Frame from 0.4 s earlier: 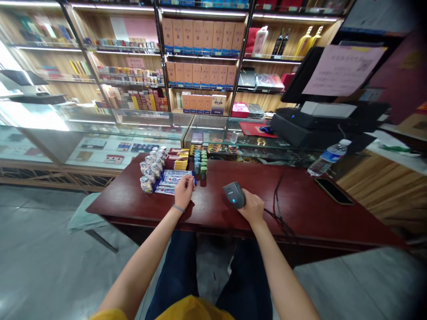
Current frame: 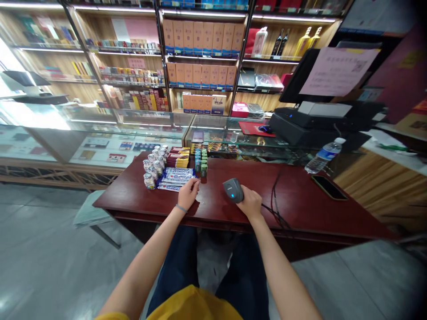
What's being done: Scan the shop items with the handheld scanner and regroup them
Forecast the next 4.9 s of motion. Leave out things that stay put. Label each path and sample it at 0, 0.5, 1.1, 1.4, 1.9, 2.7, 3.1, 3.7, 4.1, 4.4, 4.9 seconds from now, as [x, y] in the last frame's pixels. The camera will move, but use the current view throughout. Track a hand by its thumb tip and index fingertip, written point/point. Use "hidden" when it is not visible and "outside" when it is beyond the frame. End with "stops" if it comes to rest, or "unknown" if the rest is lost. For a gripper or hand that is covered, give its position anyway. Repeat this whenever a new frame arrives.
gray handheld barcode scanner: [234, 191] [232, 195] [229, 193] [231, 193] [230, 196] [245, 192] [267, 191] stops
small green mint tin: [204, 171] [204, 171] [204, 168] [205, 168] [213, 172] [224, 169] [248, 159] stops
left hand: [198, 183]/[200, 183] [189, 176]/[189, 172] [206, 173]/[207, 163] [207, 171]/[209, 165] [212, 168]/[211, 160] [223, 165]/[221, 159] [251, 160]/[249, 153] stops
right hand: [237, 195]/[239, 186] [235, 197]/[236, 189] [234, 197]/[234, 188] [235, 196]/[235, 188] [233, 198]/[235, 190] [249, 196]/[250, 186] [271, 194]/[272, 186] stops

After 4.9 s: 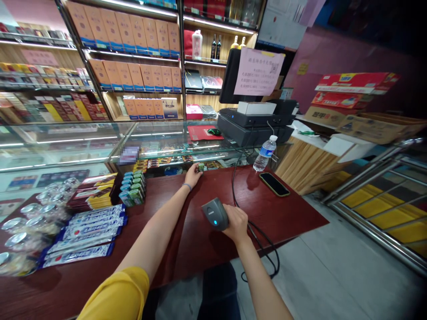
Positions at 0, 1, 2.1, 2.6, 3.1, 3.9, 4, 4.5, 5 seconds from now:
gray handheld barcode scanner: [216, 215] [169, 228] [168, 234] [166, 240] [177, 230] [206, 221] stops
small green mint tin: [135, 196] [135, 196] [139, 208] [139, 203] [153, 205] [199, 173] stops
left hand: [203, 173]/[200, 164] [127, 199]/[126, 191] [131, 206]/[136, 192] [134, 203]/[140, 191] [147, 203]/[151, 193] [200, 175]/[198, 170] [201, 174]/[198, 169] [201, 174]/[198, 168] [197, 182]/[193, 172]
right hand: [219, 217]/[220, 207] [175, 233]/[176, 220] [174, 237]/[173, 223] [173, 241]/[171, 229] [183, 234]/[182, 220] [212, 224]/[210, 211] [213, 223]/[211, 211] [212, 224]/[211, 212] [210, 222]/[211, 211]

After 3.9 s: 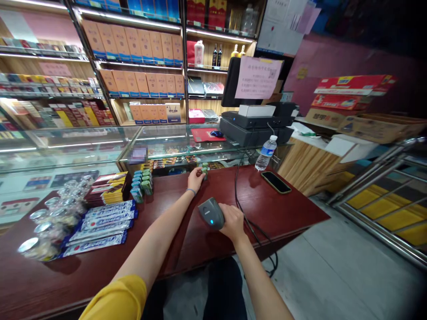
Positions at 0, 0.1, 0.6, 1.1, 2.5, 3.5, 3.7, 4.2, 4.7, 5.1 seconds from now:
gray handheld barcode scanner: [211, 214] [212, 214] [212, 214] [210, 212] [180, 217] [179, 222] [182, 220] [208, 209] stops
small blue mint tin: [137, 195] [137, 195] [137, 195] [137, 195] [137, 195] [154, 200] [155, 202] [181, 182] [197, 170] [199, 169]
left hand: [205, 174]/[203, 169] [205, 173]/[203, 168] [205, 173]/[202, 168] [201, 180]/[197, 171] [140, 200]/[137, 190] [151, 200]/[150, 190] [152, 201]/[150, 189] [185, 184]/[181, 179] [199, 175]/[196, 168] [199, 175]/[199, 166]
right hand: [217, 216]/[215, 205] [218, 216]/[216, 205] [217, 216]/[216, 205] [215, 215]/[216, 205] [186, 220]/[186, 208] [186, 226]/[184, 214] [190, 223]/[187, 209] [213, 212]/[213, 202] [214, 209]/[214, 200] [214, 209]/[215, 200]

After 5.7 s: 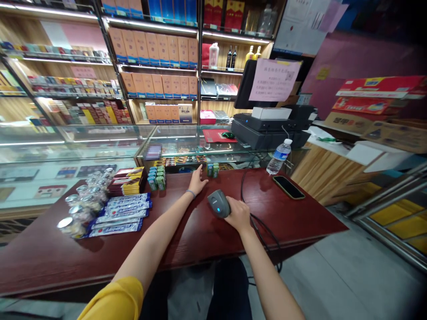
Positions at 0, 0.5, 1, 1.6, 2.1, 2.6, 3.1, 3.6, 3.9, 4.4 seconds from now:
gray handheld barcode scanner: [219, 204] [218, 204] [197, 206] [192, 211] [193, 211] [191, 218] [192, 216] [223, 205] stops
small green mint tin: [160, 183] [160, 183] [160, 183] [159, 179] [173, 185] [166, 191] [168, 191] [196, 188] [213, 179] [213, 174]
left hand: [207, 181]/[202, 165] [175, 190]/[172, 183] [151, 187]/[148, 178] [159, 185]/[160, 178] [166, 182]/[167, 178] [164, 185]/[170, 180] [166, 185]/[167, 180] [197, 189]/[194, 182] [214, 181]/[213, 175] [217, 177]/[214, 172]
right hand: [223, 208]/[225, 198] [224, 210]/[223, 199] [203, 212]/[202, 202] [197, 216]/[197, 205] [199, 215]/[198, 204] [196, 221]/[194, 209] [197, 219]/[197, 207] [227, 210]/[227, 201] [227, 208]/[229, 199] [227, 208]/[230, 199]

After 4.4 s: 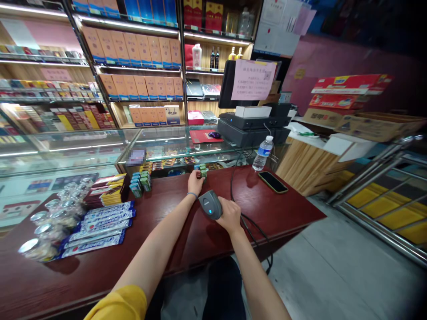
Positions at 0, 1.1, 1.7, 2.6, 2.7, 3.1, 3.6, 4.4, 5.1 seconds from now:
gray handheld barcode scanner: [211, 205] [210, 206] [190, 209] [174, 220] [173, 220] [174, 218] [175, 220] [180, 216] [211, 208]
small blue mint tin: [136, 190] [136, 190] [136, 190] [133, 192] [132, 193] [130, 193] [146, 196] [146, 197] [190, 180]
left hand: [204, 178]/[201, 173] [204, 179]/[200, 173] [150, 189]/[146, 184] [138, 196]/[134, 187] [138, 195]/[133, 189] [136, 194]/[132, 191] [138, 195]/[138, 192] [139, 194]/[139, 191] [194, 181]/[189, 176]
right hand: [213, 209]/[216, 199] [213, 209]/[215, 199] [196, 213]/[194, 203] [180, 221]/[178, 211] [180, 221]/[178, 211] [180, 221]/[179, 211] [181, 222]/[180, 209] [186, 219]/[185, 208] [213, 211]/[214, 200]

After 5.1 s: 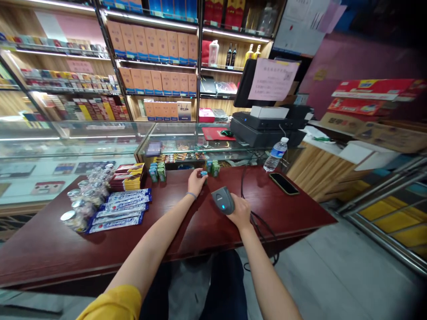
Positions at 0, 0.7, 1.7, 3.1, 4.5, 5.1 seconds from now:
gray handheld barcode scanner: [223, 201] [225, 201] [221, 200] [190, 199] [185, 210] [212, 199]
small green mint tin: [161, 174] [161, 174] [161, 174] [159, 172] [161, 184] [176, 186]
left hand: [207, 176]/[203, 170] [210, 172]/[207, 167] [180, 179]/[179, 173] [160, 180]/[163, 175] [157, 178]/[162, 175] [175, 183]/[175, 176]
right hand: [226, 204]/[227, 195] [228, 203]/[229, 194] [225, 204]/[225, 195] [194, 203]/[195, 194] [190, 213]/[188, 202] [218, 204]/[216, 195]

